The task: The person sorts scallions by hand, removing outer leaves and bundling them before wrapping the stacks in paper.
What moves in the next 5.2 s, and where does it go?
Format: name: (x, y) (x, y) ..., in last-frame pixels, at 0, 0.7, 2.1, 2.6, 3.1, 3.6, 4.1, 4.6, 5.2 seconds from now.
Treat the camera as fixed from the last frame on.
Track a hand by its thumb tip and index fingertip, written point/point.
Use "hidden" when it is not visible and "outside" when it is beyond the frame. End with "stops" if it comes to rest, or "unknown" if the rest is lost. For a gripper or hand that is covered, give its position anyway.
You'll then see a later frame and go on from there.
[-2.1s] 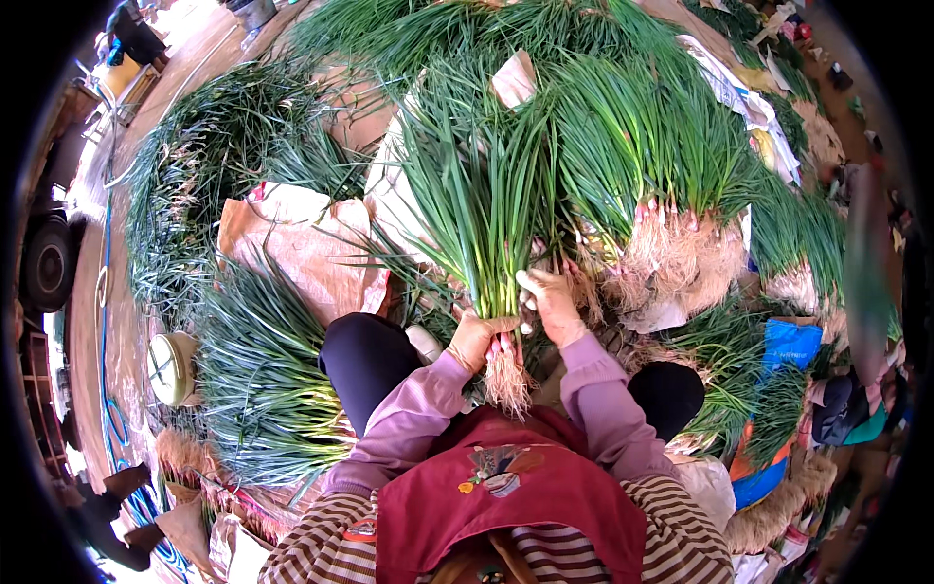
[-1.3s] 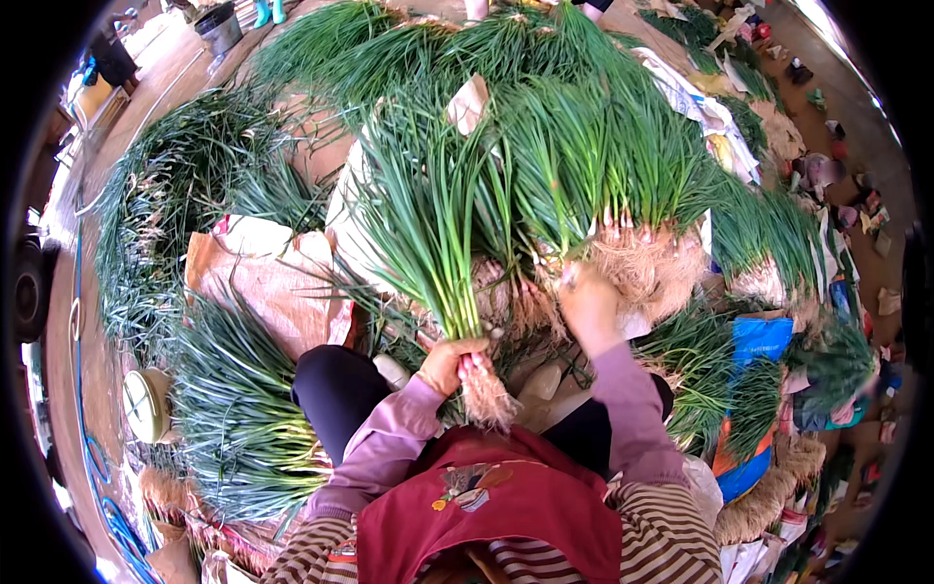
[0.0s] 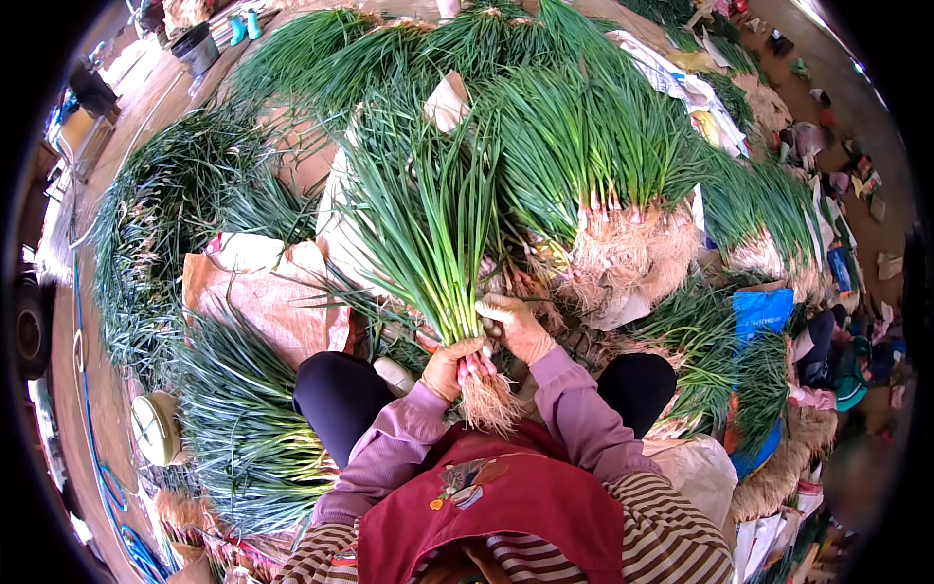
left hand: (475, 340)/(483, 345) (482, 341)/(486, 346) (470, 341)/(475, 346) (484, 343)/(485, 333) (490, 343)/(494, 341) (487, 343)/(490, 322) (482, 338)/(490, 345) stops
right hand: (480, 303)/(474, 308) (528, 340)/(544, 339) (477, 322)/(473, 322) (576, 189)/(585, 198) (491, 312)/(499, 318) (597, 201)/(603, 208) (507, 334)/(503, 342) (493, 309)/(493, 306) (524, 325)/(530, 326)

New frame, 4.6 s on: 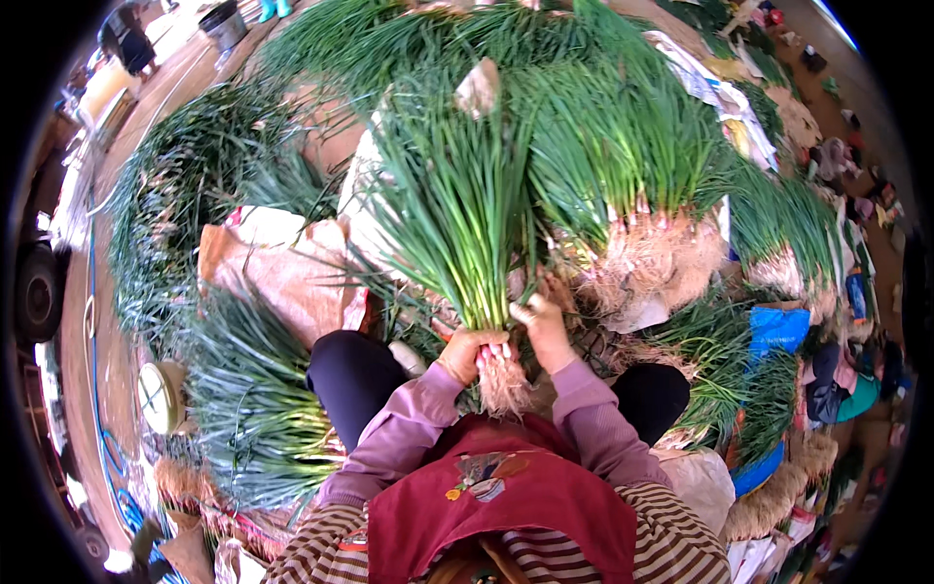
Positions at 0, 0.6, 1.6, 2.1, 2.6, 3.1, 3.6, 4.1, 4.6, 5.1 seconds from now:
bunch of scallions with pink bulbs: (471, 251) (472, 251) (457, 251) (433, 246) (443, 245) (430, 248) (422, 245) (438, 244) stops
handful of untrimmed scallions: hidden hidden hidden hidden hidden (584, 159) (550, 153) (551, 154) (524, 165) (524, 165)
small handful of scallions: hidden hidden hidden hidden hidden hidden hidden hidden (618, 200) (643, 142)
left hand: (501, 335)/(504, 341) (493, 337)/(503, 335) (486, 340)/(497, 325) (471, 337)/(481, 328) (484, 335)/(494, 327) (469, 332)/(479, 323) (471, 332)/(482, 324) (477, 332)/(490, 326) (478, 331)/(487, 322) (476, 333)/(486, 320)
right hand: (511, 303)/(511, 299) (542, 321)/(547, 322) (620, 243)/(617, 243) (662, 227)/(678, 219) (638, 207)/(648, 207) (557, 192)/(594, 188) (532, 201)/(556, 160) (549, 220)/(557, 182) (598, 249)/(632, 215) (658, 177)/(673, 171)

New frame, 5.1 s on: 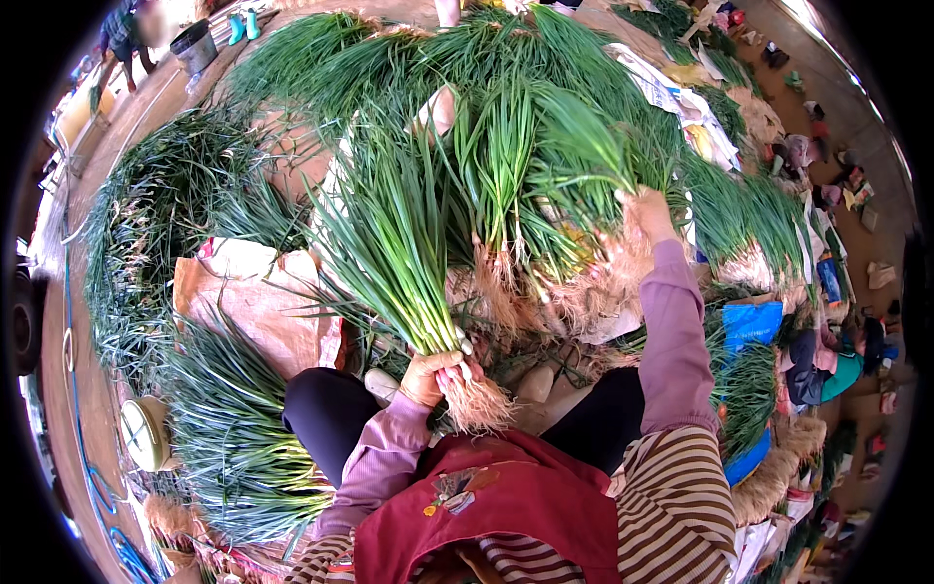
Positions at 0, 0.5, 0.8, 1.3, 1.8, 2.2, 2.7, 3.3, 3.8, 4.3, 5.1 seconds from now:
bunch of scallions with pink bulbs: (409, 277) (400, 281) (392, 285) (320, 320) (141, 335) (233, 341) (251, 343) (245, 339) (233, 343) (216, 311) (215, 310)
tan wrapping sheet: (263, 314) (263, 314) (263, 314) (263, 314) (263, 314) (263, 314) (263, 314) (263, 314) (263, 314) (239, 366) (238, 354)
white sack with red trim: (242, 258) (242, 258) (242, 258) (242, 258) (242, 258) (242, 258) (242, 258) (242, 258) (242, 258) (251, 276) (257, 313)
small handful of scallions: (606, 161) (641, 181) hidden hidden hidden hidden hidden hidden hidden hidden hidden
left hand: (455, 357)/(462, 343) (455, 352)/(464, 344) (459, 352)/(467, 347) (394, 398)/(404, 372) (193, 376)/(194, 349) (287, 366)/(289, 362) (312, 364)/(311, 362) (301, 362)/(301, 360) (279, 366)/(279, 360) (258, 337)/(262, 328) (262, 326)/(267, 322)
right hand: (621, 192)/(636, 185) (466, 390)/(448, 352) (490, 422)/(479, 409) (587, 316)/(589, 303) (350, 318)/(347, 311) (297, 251)/(277, 240) (292, 148)/(301, 135) (395, 356)/(387, 351) (344, 310)/(351, 305) (275, 374)/(275, 377) (284, 317)/(282, 324)

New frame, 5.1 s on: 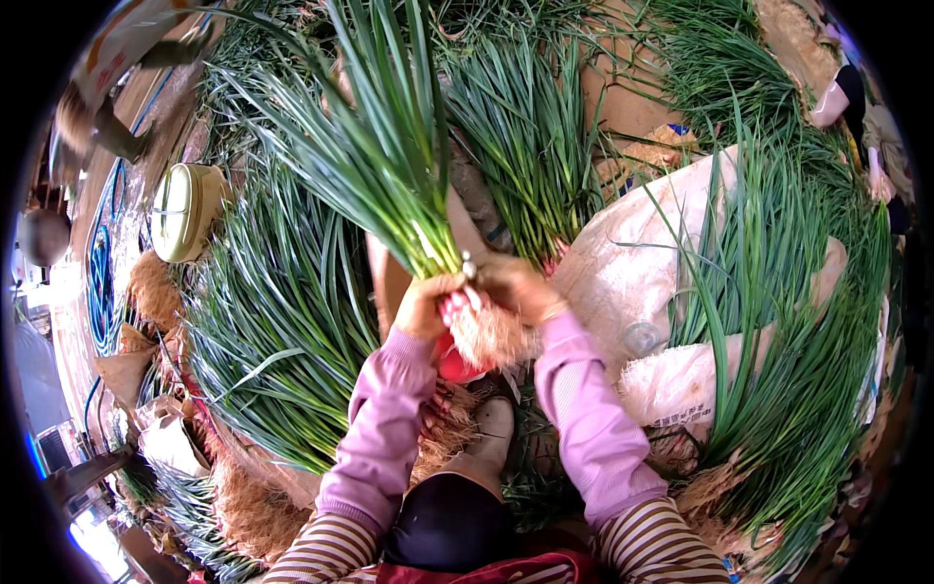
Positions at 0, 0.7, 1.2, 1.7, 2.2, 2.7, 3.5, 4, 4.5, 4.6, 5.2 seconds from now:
bunch of scallions with pink bulbs: (401, 182) (419, 198) (416, 198) (417, 201) (430, 215) (427, 214) (429, 212) (438, 216) (442, 233) stops
white sack with red trim: (460, 241) (483, 265) stops
pale woven sack: (635, 270) (680, 242) (665, 242) (629, 257) stops
small bunch of cleaned scallions: (525, 161) (525, 161) (525, 161) (525, 161) (525, 161) (525, 161) (529, 179) (474, 213) (455, 223) (448, 225) (457, 232)
left hand: (460, 281)/(468, 272) (465, 274)/(468, 276) (463, 274)/(466, 279) (466, 276)/(468, 272) (471, 281)/(473, 286) (477, 288)/(474, 289) (480, 287)/(474, 284) (497, 290)/(498, 295) (449, 312)/(480, 289) (445, 313)/(477, 289) (442, 316)/(477, 287)
right hand: (488, 270)/(474, 270) (633, 220)/(638, 217) (582, 213)/(587, 203) (604, 217)/(610, 207) (481, 298)/(486, 299) (539, 282)/(578, 248) (562, 258)/(573, 245) (498, 331)/(516, 286) (562, 273)/(561, 262) (576, 263)/(577, 250) (541, 265)/(549, 265)

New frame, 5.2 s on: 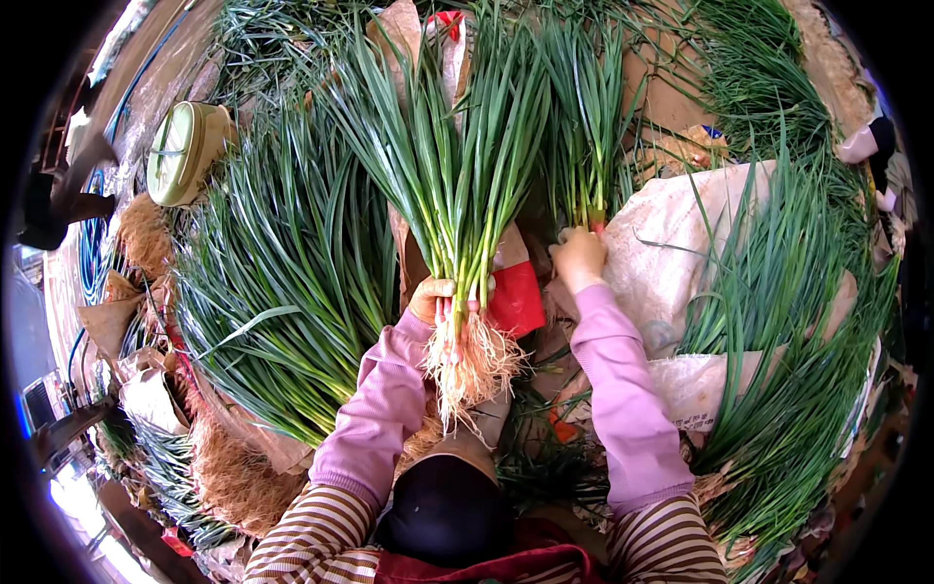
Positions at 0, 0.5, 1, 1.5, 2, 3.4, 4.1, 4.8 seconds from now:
bunch of scallions with pink bulbs: (455, 201) (471, 205) (474, 211) (467, 321) (480, 302) (325, 363) hidden hidden
tan wrapping sheet: (406, 248) (406, 248) (406, 248) (406, 248) (406, 248) (406, 248) (406, 248) (408, 291)
left hand: (450, 287)/(489, 260) (468, 280)/(511, 268) (489, 285)/(497, 283) (464, 433)/(465, 400) (499, 417)/(502, 407) (365, 436)/(299, 425) (322, 455)/(319, 454) (287, 446)/(288, 445)
right hand: (554, 244)/(562, 244) (529, 268)/(532, 267) (519, 279)/(519, 268) (473, 416)/(480, 389) (511, 412)/(515, 389) (392, 405)/(379, 364) (462, 316)/(443, 276) (594, 190)/(598, 183)

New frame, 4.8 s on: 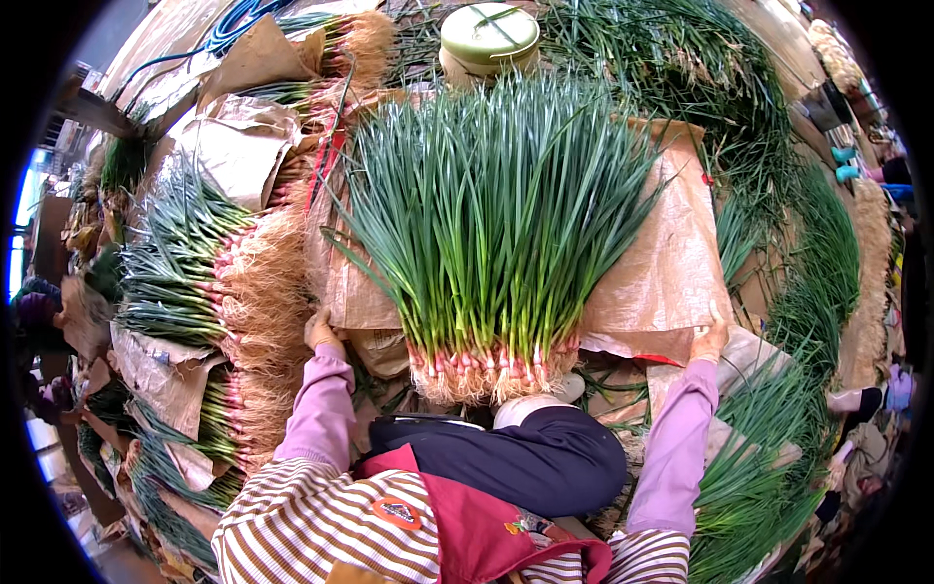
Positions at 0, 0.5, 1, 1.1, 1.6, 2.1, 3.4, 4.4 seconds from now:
large stack of cleaned scallions: (493, 248) (493, 248) (493, 235) (486, 234) (488, 230) (523, 157) (797, 187) (548, 285)
tan wrapping sheet: (642, 277) (631, 256) (634, 251) (626, 240) (587, 211) (487, 189) (669, 68) (562, 134)
left hand: (328, 309)/(327, 309) (342, 315)/(342, 312) (357, 309)/(360, 308) (372, 309)/(377, 306) (402, 308)/(405, 309) (550, 335)/(554, 328) (516, 229)/(525, 238) (263, 153)/(259, 146)
right hand: (713, 306)/(711, 305) (722, 309)/(719, 305) (702, 291)/(698, 293) (688, 275)/(675, 262) (590, 266)/(588, 270) (501, 290)/(514, 284) (576, 309)/(585, 284) (620, 215)/(620, 203)

